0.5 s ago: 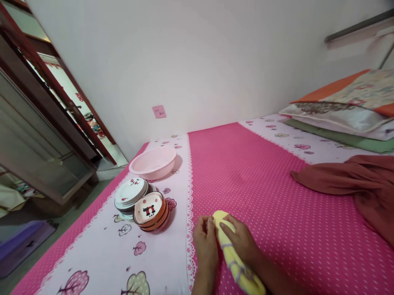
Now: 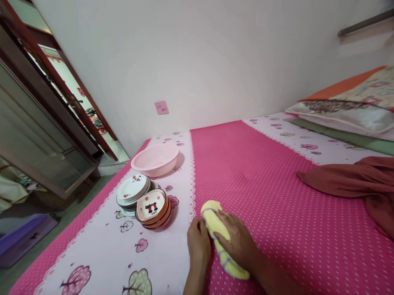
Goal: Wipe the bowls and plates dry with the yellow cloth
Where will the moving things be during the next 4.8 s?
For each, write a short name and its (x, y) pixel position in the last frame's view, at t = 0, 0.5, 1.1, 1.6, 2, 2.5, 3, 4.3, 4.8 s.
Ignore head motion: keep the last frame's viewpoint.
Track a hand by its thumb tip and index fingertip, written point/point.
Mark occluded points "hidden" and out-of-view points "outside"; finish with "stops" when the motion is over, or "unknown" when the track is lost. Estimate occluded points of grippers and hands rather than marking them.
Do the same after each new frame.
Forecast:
yellow cloth: (220, 239) (222, 238) (221, 237) (220, 236) (223, 235) (227, 229) (236, 218) (258, 221) (253, 225)
small square dish with black cat print: (151, 206) (151, 206) (151, 205) (148, 199) (180, 204) (195, 218) (202, 216) (193, 213) (202, 215)
left hand: (205, 219)/(208, 222) (184, 211)/(183, 218) (142, 202)/(139, 203) (137, 198)/(133, 198) (177, 206)/(175, 205) (187, 213)/(185, 218) (195, 215)/(194, 213) (179, 207)/(187, 202) (193, 202)/(199, 209)
right hand: (217, 232)/(213, 213) (219, 226)/(216, 213) (218, 225)/(216, 213) (219, 225)/(216, 214) (224, 221)/(220, 216) (230, 213)/(228, 214) (240, 204)/(239, 212) (274, 173)/(276, 176) (271, 207)/(275, 201)

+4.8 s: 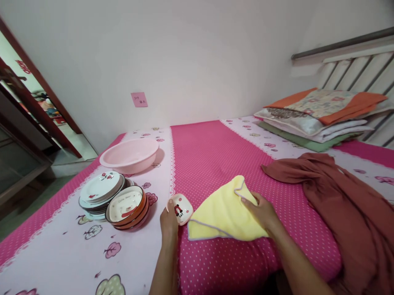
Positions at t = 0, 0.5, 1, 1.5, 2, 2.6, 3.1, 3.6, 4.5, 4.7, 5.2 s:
yellow cloth: (227, 214) (231, 213) (226, 210) (227, 215) (236, 226) (238, 221) (234, 211) (232, 227) (232, 228) (253, 203) (216, 214)
small square dish with black cat print: (181, 209) (177, 210) (177, 210) (177, 210) (177, 210) (177, 210) (177, 210) (175, 210) (172, 209) (165, 210) (171, 212)
left hand: (172, 198)/(178, 204) (196, 215)/(197, 204) (191, 207)/(195, 208) (197, 210)/(194, 215) (200, 218)/(197, 220) (201, 216)/(199, 216) (191, 211)/(188, 203) (182, 208)/(176, 198) (169, 213)/(167, 209) (164, 210)/(165, 203) (154, 206)/(164, 197)
right hand: (241, 196)/(244, 191) (250, 191)/(245, 189) (247, 191)/(243, 189) (244, 194)/(245, 192) (266, 187)/(256, 201) (257, 193)/(255, 193) (267, 183)/(265, 186) (257, 184)/(257, 178) (246, 198)/(244, 201) (268, 185)/(263, 185) (199, 207)/(200, 202)

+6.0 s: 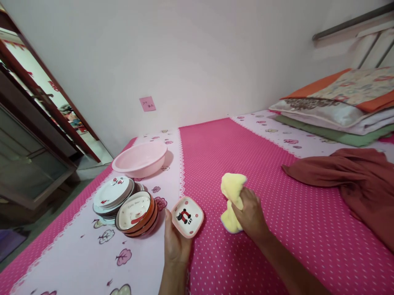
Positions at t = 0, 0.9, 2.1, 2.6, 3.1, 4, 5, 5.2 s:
yellow cloth: (233, 201) (229, 227) (235, 241) (241, 233) (227, 226) (231, 227) (233, 229) (233, 231)
small square dish with black cat print: (187, 217) (195, 219) (205, 219) (203, 225) (205, 229) (209, 235) (206, 219) (209, 225)
left hand: (169, 209)/(179, 201) (180, 207)/(193, 202) (203, 220)/(202, 205) (190, 207)/(203, 208) unknown
right hand: (231, 199)/(230, 194) (214, 220)/(208, 217) (213, 235)/(206, 229) (228, 206)/(224, 202) (219, 237)/(206, 204) (220, 224)/(213, 216) (217, 217)/(215, 217) (223, 225)/(217, 220)

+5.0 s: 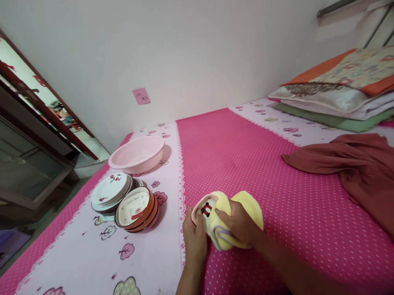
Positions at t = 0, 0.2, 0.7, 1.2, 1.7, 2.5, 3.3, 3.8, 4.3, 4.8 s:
yellow cloth: (233, 220) (234, 221) (232, 222) (235, 223) (233, 224) (230, 226) (227, 226) (227, 227) (222, 232) (218, 230)
small square dish with black cat print: (206, 211) (209, 217) (205, 216) (214, 217) (206, 214) (205, 213) (209, 204) (203, 202) (188, 200) (188, 201)
left hand: (202, 209)/(207, 209) (209, 214)/(213, 211) (197, 210)/(192, 200) (215, 215)/(217, 206) (198, 209)/(199, 202) (198, 208)/(207, 203) (198, 206)/(205, 202) (196, 207)/(202, 206) (184, 208)/(187, 206) (184, 206)/(186, 207)
right hand: (217, 209)/(215, 209) (223, 216)/(217, 211) (214, 213)/(213, 211) (226, 215)/(216, 208) (216, 211)/(214, 208) (214, 212)/(211, 210) (216, 206)/(215, 204) (211, 211)/(208, 212) (208, 218)/(208, 220) (205, 214)/(204, 216)

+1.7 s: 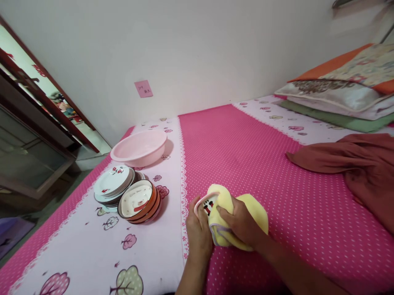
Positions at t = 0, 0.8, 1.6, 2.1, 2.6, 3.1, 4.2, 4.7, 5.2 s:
yellow cloth: (235, 219) (233, 221) (229, 221) (229, 222) (223, 227) (220, 224) hidden (220, 225) (221, 224)
small square dish with black cat print: (208, 208) (208, 207) (211, 199) (205, 196) (190, 195) (190, 195) (222, 160) stops
left hand: (201, 204)/(202, 196) (201, 202)/(209, 198) (201, 201)/(208, 197) (199, 201)/(204, 200) (186, 203)/(188, 200) (186, 200)/(188, 201) (217, 156)/(215, 159) (219, 181)/(214, 191) (112, 266)/outside
right hand: (218, 206)/(216, 203) (216, 207)/(214, 205) (219, 201)/(217, 199) (214, 206)/(210, 206) (210, 212)/(210, 214) (207, 209)/(206, 211) unknown

